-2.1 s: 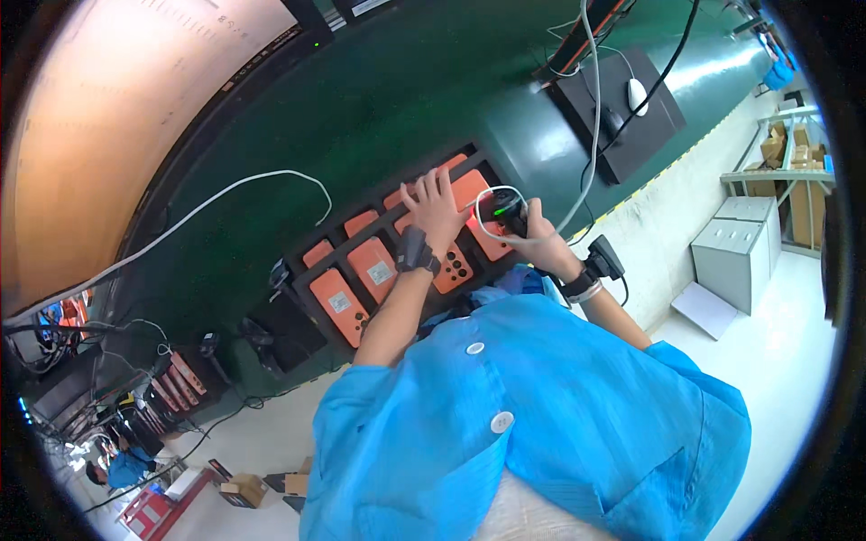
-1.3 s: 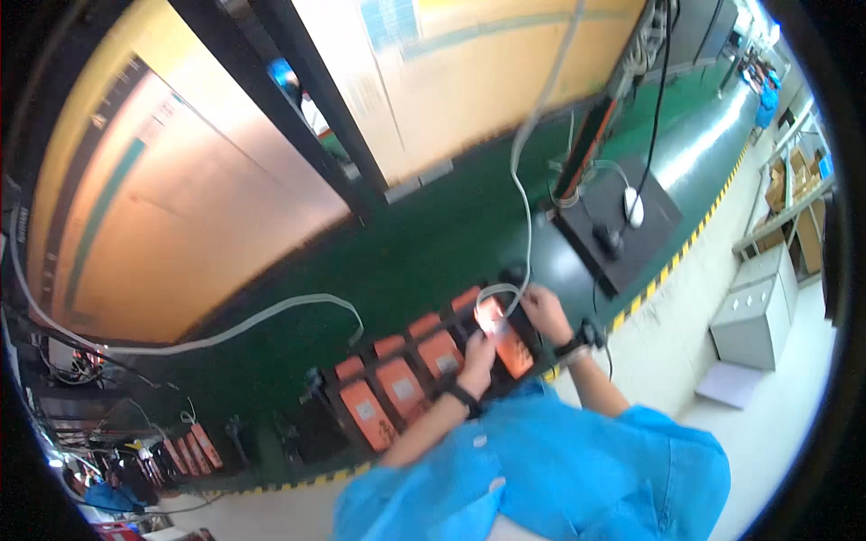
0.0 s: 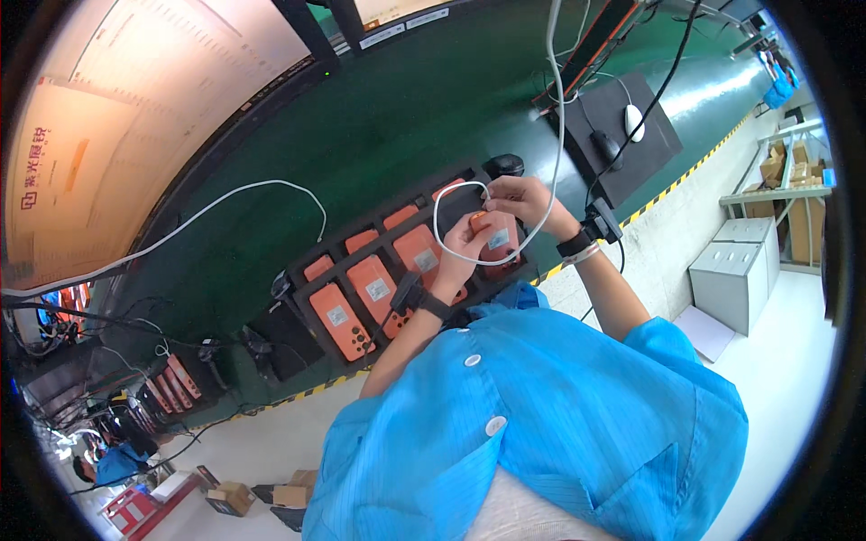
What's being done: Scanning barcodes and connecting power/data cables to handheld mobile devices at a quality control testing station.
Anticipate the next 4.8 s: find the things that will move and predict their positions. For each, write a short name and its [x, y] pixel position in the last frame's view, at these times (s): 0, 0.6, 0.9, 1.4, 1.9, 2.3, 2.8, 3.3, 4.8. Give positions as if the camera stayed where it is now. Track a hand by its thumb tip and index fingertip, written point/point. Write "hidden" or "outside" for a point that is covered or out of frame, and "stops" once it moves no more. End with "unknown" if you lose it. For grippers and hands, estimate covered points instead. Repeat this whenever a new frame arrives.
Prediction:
black barcode scanner: [281, 287] [281, 287] [281, 287] [301, 283] [296, 315] [320, 323] [323, 324] [305, 295] [289, 306]
orange smartphone: [497, 239] [468, 216] stops
white USB cable: [556, 176] [477, 120] stops
white USB cable: [196, 216] [196, 216] [196, 216] [196, 216] [258, 144] [302, 191] [300, 187] [290, 156] [389, 129]
left hand: [492, 229]/[492, 215] [327, 318]/[308, 319] [311, 311]/[303, 308] [314, 292]/[308, 290] [316, 322]/[312, 316] [337, 337]/[332, 326] [342, 334]/[345, 338] [322, 300]/[310, 300] [331, 306]/[330, 298]
right hand: [492, 208]/[488, 197] [511, 217]/[516, 204] [481, 196]/[483, 184] [318, 224]/[321, 216] [300, 214]/[296, 208] [347, 293]/[331, 264] [350, 289]/[331, 261] [398, 295]/[395, 282] [344, 286]/[343, 280]

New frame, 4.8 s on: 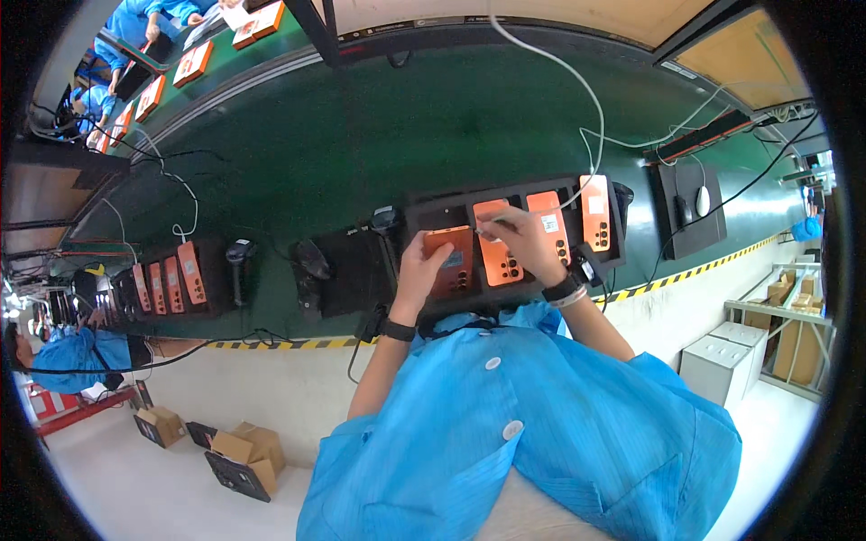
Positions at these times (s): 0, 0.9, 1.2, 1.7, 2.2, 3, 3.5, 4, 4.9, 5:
orange smartphone: [451, 260] [448, 260] [439, 244] stops
white USB cable: [599, 115] [546, 78] [486, 120] stops
white USB cable: [184, 184] [184, 184] [184, 184] [184, 184] [184, 184] [184, 184] [184, 184] [184, 184] [184, 184] [195, 202]
left hand: [450, 244]/[447, 237] [441, 250]/[429, 237] [388, 327]/[389, 323] [328, 394]/[330, 386] [271, 399]/[275, 394] [180, 278]/[175, 267] [183, 260]/[174, 243] stops
right hand: [485, 227]/[479, 222] [456, 234]/[449, 220] [440, 225]/[437, 211] [287, 424]/[292, 415] [198, 301]/[202, 295] [220, 272]/[225, 266] [224, 261]/[238, 247] [223, 259]/[239, 246] [215, 243]/[223, 227] [209, 233]/[219, 224]

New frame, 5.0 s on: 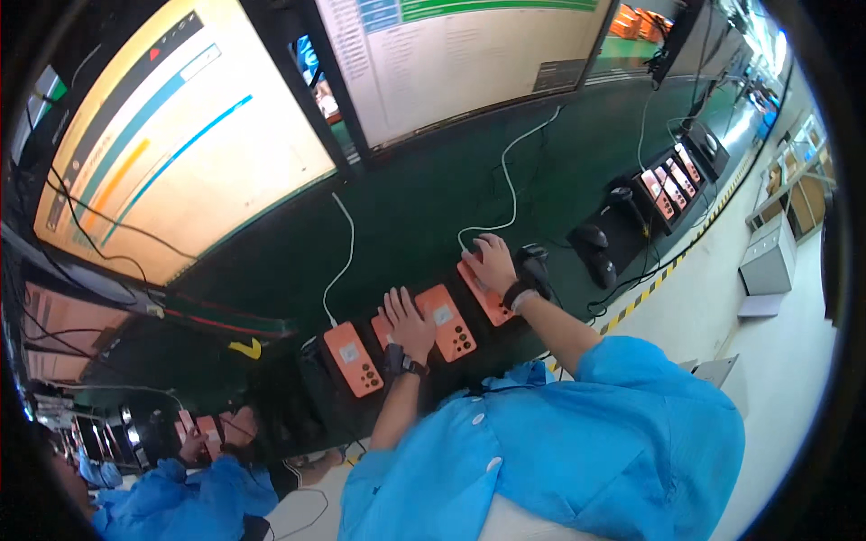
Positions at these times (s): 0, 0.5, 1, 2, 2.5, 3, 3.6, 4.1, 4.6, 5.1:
black barcode scanner: [534, 261] [534, 261] [515, 278] [469, 314] [464, 317] [462, 317] [459, 316] [509, 274] [526, 249] [510, 255]
white USB cable: [513, 192] [513, 194] [517, 178] [500, 211] [501, 199] [503, 199] [499, 200] [516, 195] [545, 180] [505, 197]
left hand: [425, 305]/[401, 289] [437, 306]/[406, 288] [449, 309]/[410, 284] [448, 304]/[413, 278] [444, 307]/[414, 281] [441, 308]/[415, 283] [438, 310]/[414, 282] [453, 327]/[425, 305] [469, 323]/[443, 304] [448, 302]/[436, 292]
right hand: [471, 255]/[479, 245] [476, 260]/[487, 265] [507, 236]/[511, 236] [474, 332]/[487, 305] [465, 337]/[479, 316] [463, 338]/[478, 313] [463, 336]/[479, 316] [505, 293]/[524, 278] [532, 261]/[538, 257] [478, 270]/[476, 269]

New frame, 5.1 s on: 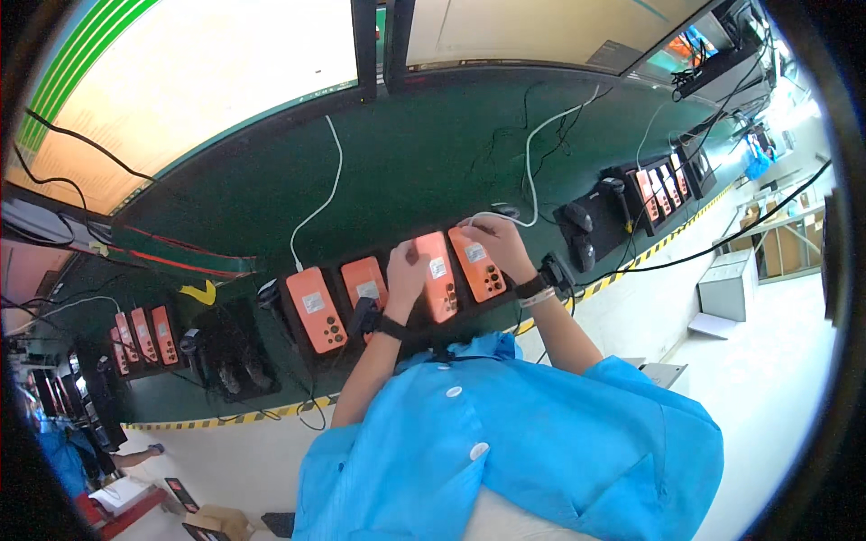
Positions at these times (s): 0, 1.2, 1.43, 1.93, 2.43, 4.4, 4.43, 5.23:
black barcode scanner: [271, 299] [271, 299] [271, 299] [271, 299] [264, 318] [274, 302] stops
orange smartphone: [436, 276] [434, 279] [421, 262] stops
orange smartphone: [367, 291] [367, 291] [367, 291] [367, 291] [367, 291] [367, 291] [366, 306] [378, 321]
white USB cable: [529, 160] [503, 162] [489, 147] stops
white USB cable: [333, 192] [333, 192] [333, 192] [351, 189] [362, 179] [412, 166] [402, 171] [401, 193]
left hand: [427, 256]/[415, 243] [401, 274]/[389, 258] [327, 317]/[317, 310] [296, 337]/[277, 339] [285, 328]/[277, 325] [330, 276]/[305, 268] [346, 275]/[325, 264] [381, 306]/[372, 295]
right hand: [469, 229]/[467, 226] [426, 255]/[426, 242] [384, 243]/[388, 224] [304, 259]/[312, 263] [339, 273]/[343, 258] [382, 290]/[390, 278] [383, 293]/[390, 281] [373, 297]/[371, 292]

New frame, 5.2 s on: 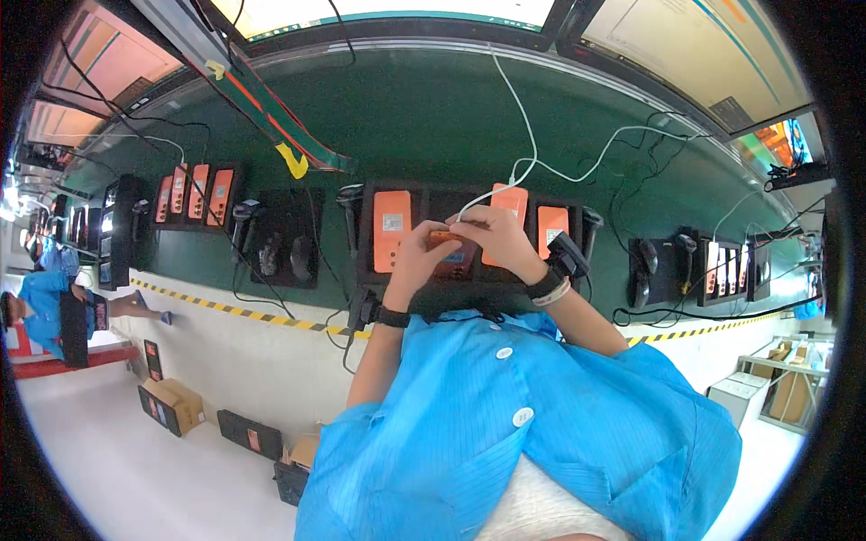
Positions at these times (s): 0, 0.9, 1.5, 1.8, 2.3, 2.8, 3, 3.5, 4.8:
orange smartphone: [451, 253] [454, 226] stops
white USB cable: hidden hidden hidden [763, 229] [763, 229] [763, 229] [755, 231] [764, 244] [783, 246]
white USB cable: [532, 139] [518, 118] stops
left hand: [456, 243]/[451, 231] [411, 281]/[406, 274] [545, 345]/[541, 338] [615, 365]/[612, 359] [709, 284]/[705, 285] [718, 256]/[718, 241] [722, 258]/[722, 236] [716, 268]/[715, 240] [715, 273]/[714, 253]
right hand: [457, 228]/[456, 225] [463, 217]/[465, 196] [556, 336]/[550, 330] [621, 364]/[614, 360] [677, 345]/[667, 345] [731, 276]/[730, 276] [728, 241]/[728, 243] [738, 242]/[736, 247] [737, 269]/[740, 271]

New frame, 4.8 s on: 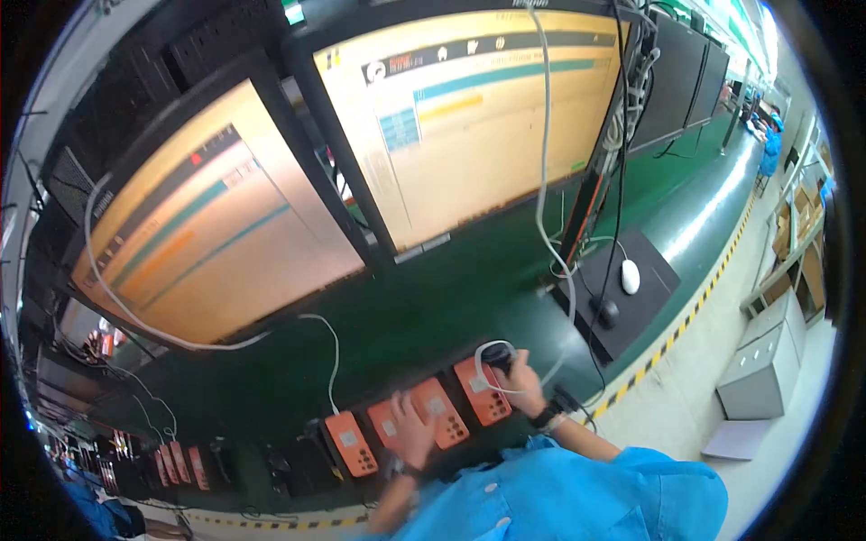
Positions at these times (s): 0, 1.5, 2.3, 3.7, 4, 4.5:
black barcode scanner: [315, 436] [315, 436] [315, 436] [324, 449] [369, 460] [384, 448]
orange smartphone: [440, 413] [452, 420] [431, 396] stops
white USB cable: [558, 257] [508, 378] [427, 324] stops
white USB cable: [257, 338] [257, 338] [257, 338] [274, 347] [273, 369] [266, 352]
left hand: [435, 412]/[407, 394] [448, 412]/[441, 399] [348, 462]/[346, 460] [341, 452]/[344, 457] [387, 467]/[384, 465] [402, 451]/[401, 449]
right hand: [494, 372]/[514, 362] [449, 403]/[447, 394] [364, 412]/[367, 394] [392, 398]/[394, 376] [411, 414]/[408, 386] [403, 413]/[396, 379]

